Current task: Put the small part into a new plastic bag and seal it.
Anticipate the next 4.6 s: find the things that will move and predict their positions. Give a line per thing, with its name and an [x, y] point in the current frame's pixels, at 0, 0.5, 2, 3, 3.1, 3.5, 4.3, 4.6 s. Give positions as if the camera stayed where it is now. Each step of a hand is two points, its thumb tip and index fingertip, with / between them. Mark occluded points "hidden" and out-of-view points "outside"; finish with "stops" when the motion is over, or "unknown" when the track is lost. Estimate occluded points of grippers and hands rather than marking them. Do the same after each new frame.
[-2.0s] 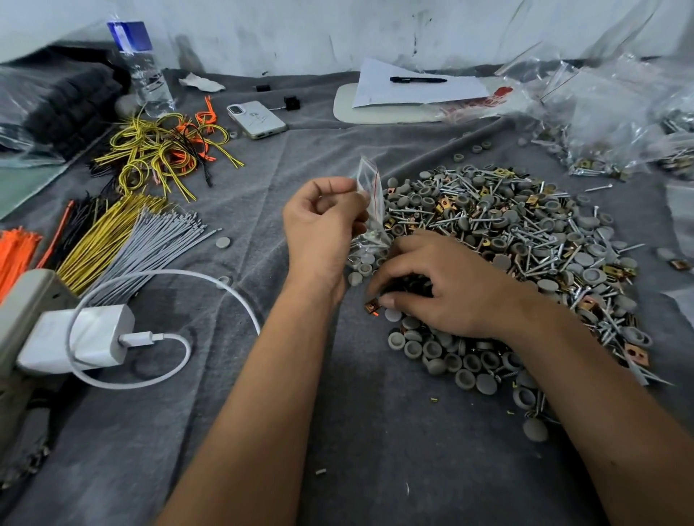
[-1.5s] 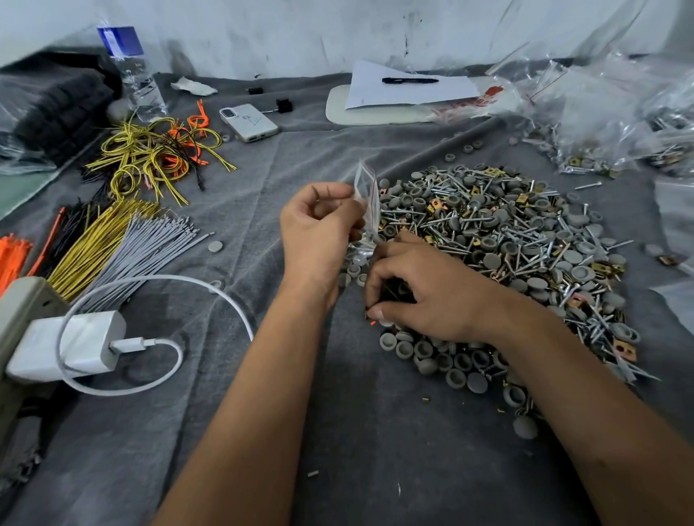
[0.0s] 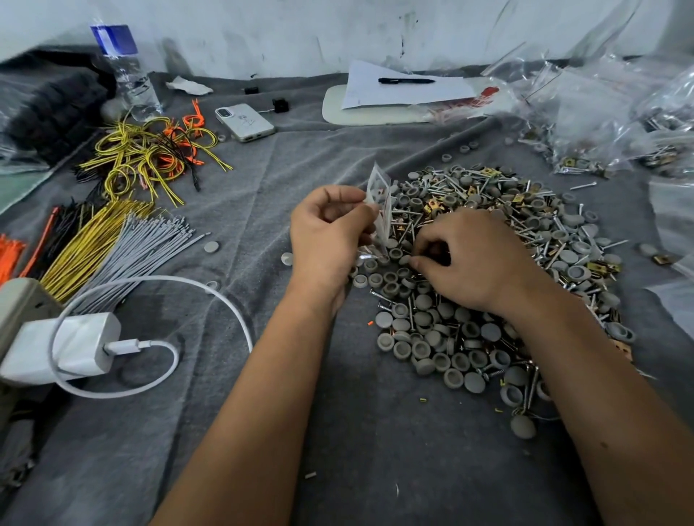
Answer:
silver screw: hidden hidden [420, 220] [429, 216] [423, 214] [425, 203] hidden hidden
left hand: [374, 212]/[364, 203] [375, 212]/[365, 201] [375, 213]/[366, 202] [405, 233]/[400, 224] [408, 234]/[402, 223] [410, 232]/[402, 221] [379, 209]/[367, 200] [388, 216]/[378, 207]
right hand: [408, 258]/[411, 262] [405, 273]/[414, 267] [419, 218]/[415, 219] [415, 223]/[419, 206] [418, 220]/[422, 206] [425, 211]/[422, 194] [413, 240]/[409, 228] [412, 225]/[416, 213]

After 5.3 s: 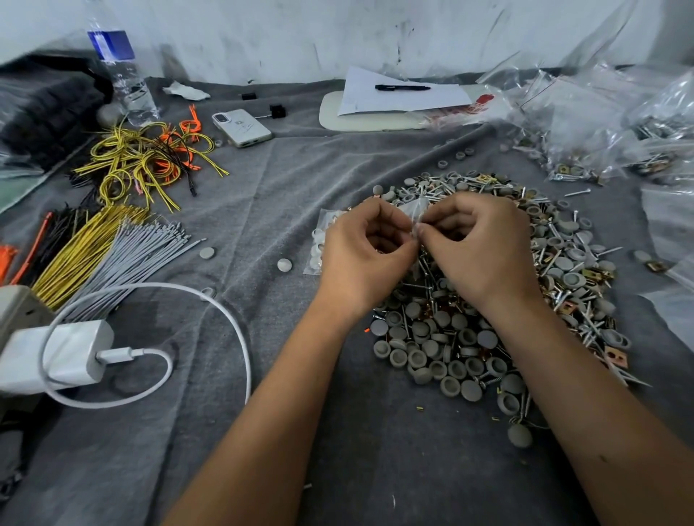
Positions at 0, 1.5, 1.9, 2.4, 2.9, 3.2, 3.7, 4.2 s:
clear zip bag with screws and brass clips: [367, 224] [284, 184] [370, 223] [361, 229] [371, 231] [390, 222] stops
left hand: [412, 241]/[405, 233] [262, 172]/[269, 152] [373, 217]/[364, 207] [404, 239]/[396, 230] [406, 235]/[398, 221] [389, 225]/[380, 217] stops
right hand: [420, 226]/[421, 217] [414, 249]/[421, 242] [422, 213]/[424, 212] [421, 226]/[413, 214] [412, 232]/[407, 221] [436, 210]/[438, 203] [426, 233]/[418, 211] [421, 215]/[427, 206]

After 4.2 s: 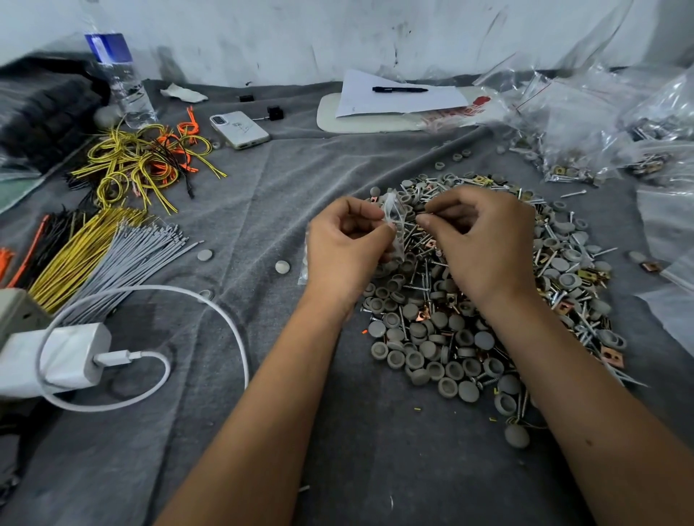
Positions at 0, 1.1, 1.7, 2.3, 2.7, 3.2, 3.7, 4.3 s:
clear zip bag with screws and brass clips: [388, 222] [371, 231] [385, 207] [422, 201] [409, 227] [399, 234] [399, 238] [401, 245]
left hand: [388, 230]/[379, 221] [403, 236]/[395, 223] [378, 197]/[364, 191] [392, 216]/[391, 230] [390, 211]/[395, 213] [370, 191]/[369, 200] [390, 200]/[392, 197] [403, 207]/[406, 203]
right hand: [419, 217]/[424, 208] [420, 220]/[414, 210] [409, 205]/[406, 201] [480, 155]/[475, 157] [458, 177]/[443, 182] [441, 179]/[431, 183] [433, 182]/[429, 182] [414, 198]/[412, 196]

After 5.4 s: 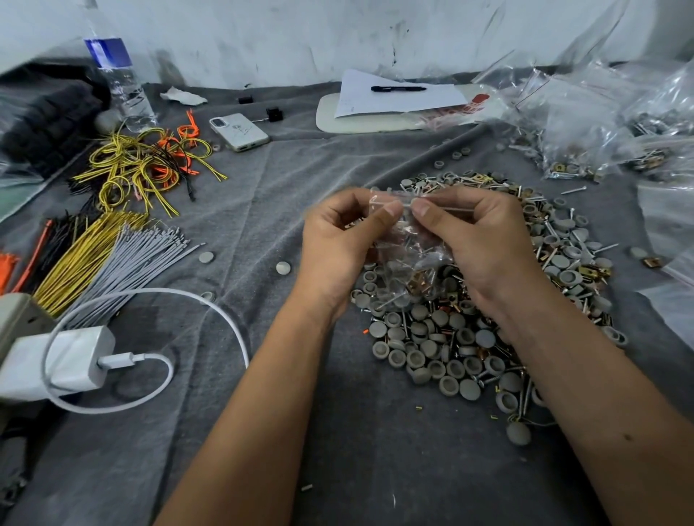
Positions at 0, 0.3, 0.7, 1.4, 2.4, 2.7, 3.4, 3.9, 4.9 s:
clear zip bag with screws and brass clips: [407, 247] [404, 252] [400, 240] [380, 233] [390, 253] [388, 250] [385, 241] [379, 227] [407, 182]
left hand: [394, 211]/[395, 212] [392, 209]/[396, 211] [359, 191]/[366, 214] [357, 190]/[358, 197] [401, 205]/[397, 203] [389, 207]/[388, 207] [370, 194]/[376, 207] [328, 180]/[356, 196] [410, 216]/[411, 214]
right hand: [412, 210]/[413, 202] [406, 211]/[406, 206] [431, 194]/[431, 202] [399, 219]/[395, 220] [416, 194]/[404, 204] [418, 201]/[413, 207] [424, 192]/[416, 201] [396, 220]/[391, 219] [426, 201]/[431, 206]

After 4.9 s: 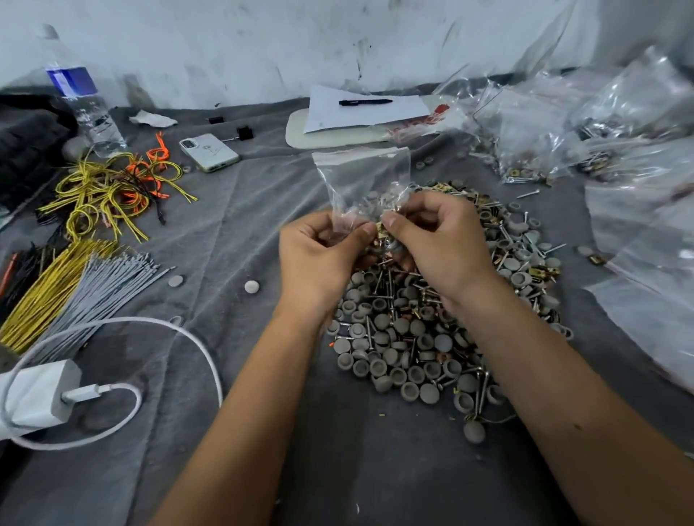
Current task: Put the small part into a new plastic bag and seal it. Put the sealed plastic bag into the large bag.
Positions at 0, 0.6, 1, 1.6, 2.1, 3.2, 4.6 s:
clear zip bag with screws and brass clips: [365, 197] [530, 131] [528, 146] stops
small clear zip bag: hidden hidden hidden [639, 240] [572, 212] [307, 290] [356, 267]
left hand: [369, 230]/[369, 228] [531, 139]/[502, 126] [623, 221]/[609, 228] [609, 244]/[610, 249] [557, 156]/[531, 174] [306, 264]/[305, 257] [354, 245]/[351, 269]
right hand: [383, 215]/[389, 219] [555, 118]/[559, 126] [614, 193]/[606, 196] [650, 279]/[674, 287] [556, 179]/[554, 191] [309, 259]/[321, 271] [361, 253]/[354, 250]

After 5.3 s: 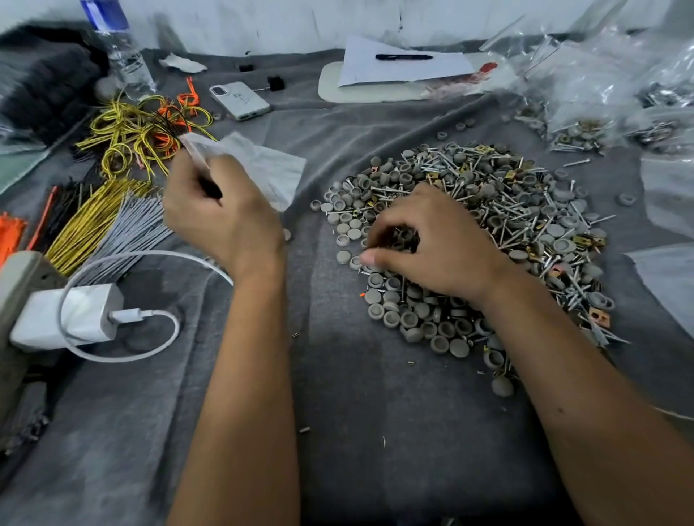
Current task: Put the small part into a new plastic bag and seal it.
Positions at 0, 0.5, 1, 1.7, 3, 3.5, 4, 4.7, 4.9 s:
small clear zip bag: [252, 168] [310, 201] [371, 208] [374, 203] [381, 203] [373, 197] [344, 181] [371, 184] [376, 185]
left hand: [211, 160]/[226, 186] [364, 221]/[362, 229] [369, 215]/[383, 218] [362, 184]/[360, 204] [381, 195]/[386, 209] [355, 188]/[360, 201] [325, 178]/[328, 188] [380, 193]/[384, 208] [379, 190]/[380, 208]
right hand: [359, 257]/[370, 244] [381, 232]/[384, 224] [393, 213]/[391, 201] [400, 192]/[398, 180] [393, 216]/[394, 202] [397, 204]/[399, 188] [360, 274]/[357, 260] [395, 200]/[390, 186] [393, 207]/[397, 195]

